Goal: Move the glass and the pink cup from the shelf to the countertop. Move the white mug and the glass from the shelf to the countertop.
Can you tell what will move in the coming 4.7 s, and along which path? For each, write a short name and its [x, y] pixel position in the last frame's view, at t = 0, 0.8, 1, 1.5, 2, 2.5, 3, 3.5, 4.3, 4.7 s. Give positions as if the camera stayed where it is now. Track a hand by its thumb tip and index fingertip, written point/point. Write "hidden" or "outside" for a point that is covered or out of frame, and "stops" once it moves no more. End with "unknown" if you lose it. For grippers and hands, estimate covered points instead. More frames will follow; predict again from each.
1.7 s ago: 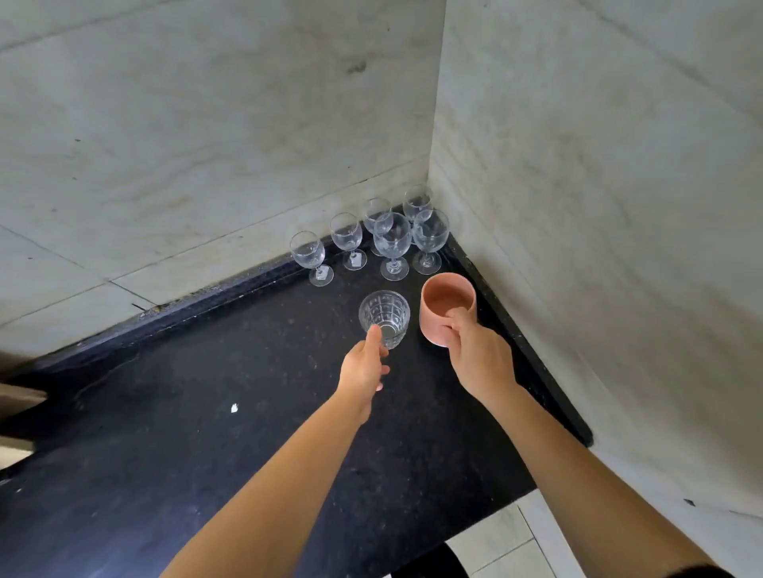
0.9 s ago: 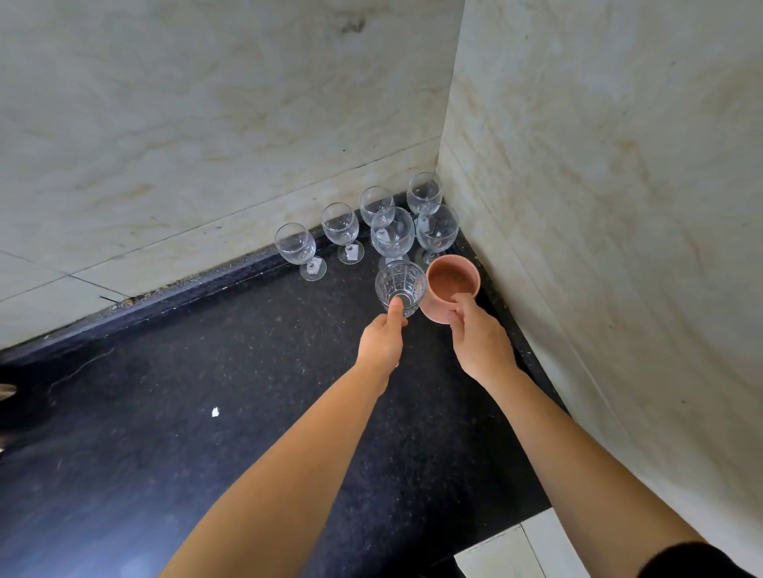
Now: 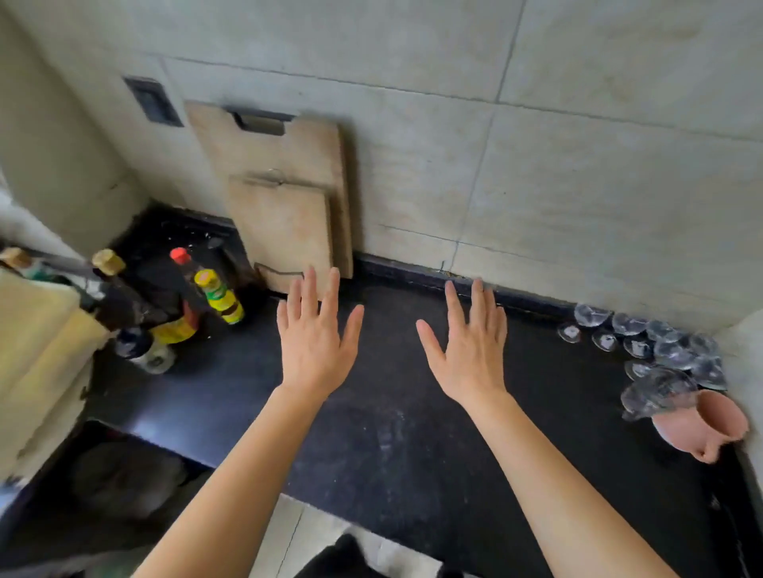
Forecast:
right hand: [425, 320]/[454, 284] outside unknown

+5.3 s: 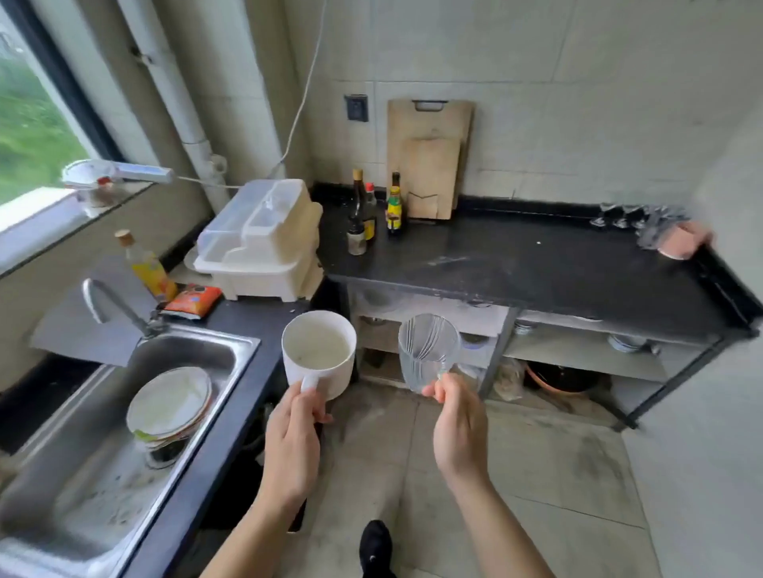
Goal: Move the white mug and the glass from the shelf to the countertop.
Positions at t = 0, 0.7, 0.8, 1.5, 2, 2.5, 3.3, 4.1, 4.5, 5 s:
plain white mug: [320, 353] [610, 195] [626, 196] [632, 157] [609, 191] [613, 199] [612, 198] [638, 165] hidden hidden
ribbed clear glass mug: [428, 352] [690, 234] [700, 235] [682, 166] [647, 194] [641, 200] [640, 198] [663, 162] hidden hidden
left hand: [309, 393]/[315, 419] [595, 215]/[584, 237] [610, 212]/[598, 233] [615, 180]/[615, 189] [598, 208]/[601, 212] [602, 217]/[607, 219] [602, 220]/[606, 224] [541, 167]/[516, 156] [484, 206]/[449, 190] outside
right hand: [447, 379]/[427, 397] [687, 266]/[661, 269] [693, 266]/[671, 265] [675, 190]/[665, 193] [645, 211]/[636, 213] [634, 219]/[625, 220] [630, 217]/[621, 226] [557, 167]/[554, 148] [490, 195]/[481, 150] [253, 445]/[170, 361]

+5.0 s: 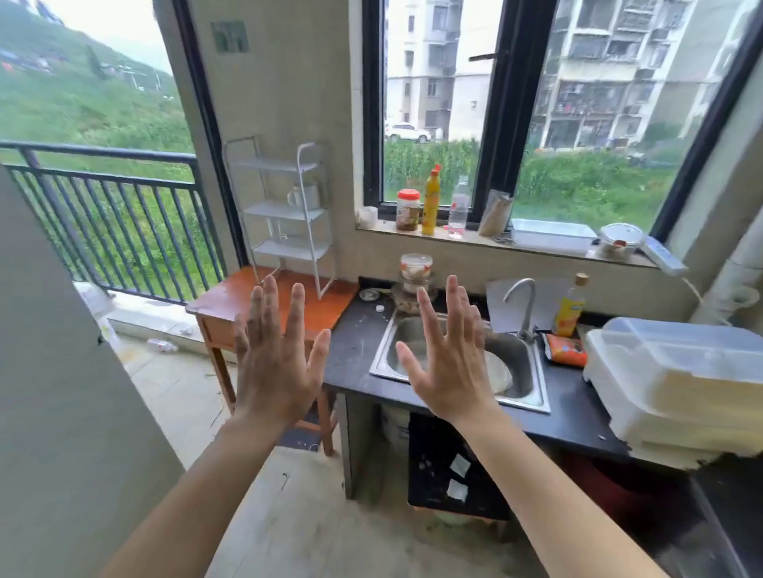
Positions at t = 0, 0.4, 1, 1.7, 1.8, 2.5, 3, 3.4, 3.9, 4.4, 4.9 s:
white mug with small print: [305, 197] [305, 197] [305, 197] [305, 197] [305, 197] [305, 196] [295, 196] [281, 217] [330, 265] [413, 383] outside
small clear glass tumbler: hidden [277, 232] [277, 232] [277, 232] [277, 232] [266, 229] [258, 227] [246, 245] [306, 263] [389, 318] outside
left hand: [322, 335]/[294, 289] [262, 273]/[242, 247] [252, 239]/[236, 227] [271, 253]/[269, 247] [269, 253]/[269, 250] [278, 228]/[282, 229] [256, 222]/[261, 238] [245, 248]/[250, 257] [299, 262]/[303, 282] [382, 320]/[372, 337] [598, 571]/outside
right hand: [400, 348]/[424, 290] [310, 280]/[322, 242] [283, 237]/[292, 217] [276, 208]/[292, 199] [279, 202]/[294, 198] [285, 204]/[293, 202] [291, 191]/[283, 199] [277, 221]/[266, 227] [324, 272]/[310, 274] [394, 397]/[373, 400] outside

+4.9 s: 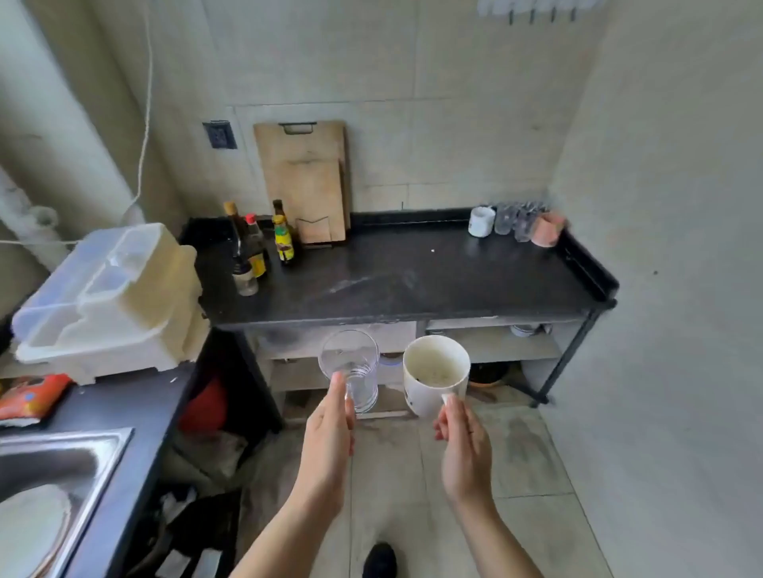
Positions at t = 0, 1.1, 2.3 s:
white mug with small print: [435, 374] [558, 211] [537, 232]
small clear glass tumbler: [351, 368] [511, 211] [506, 225]
left hand: [342, 373]/[349, 420] [506, 212]/[511, 228] [506, 221]/[507, 240]
right hand: [455, 397]/[444, 428] [563, 222]/[553, 229] [540, 245]/[532, 249]

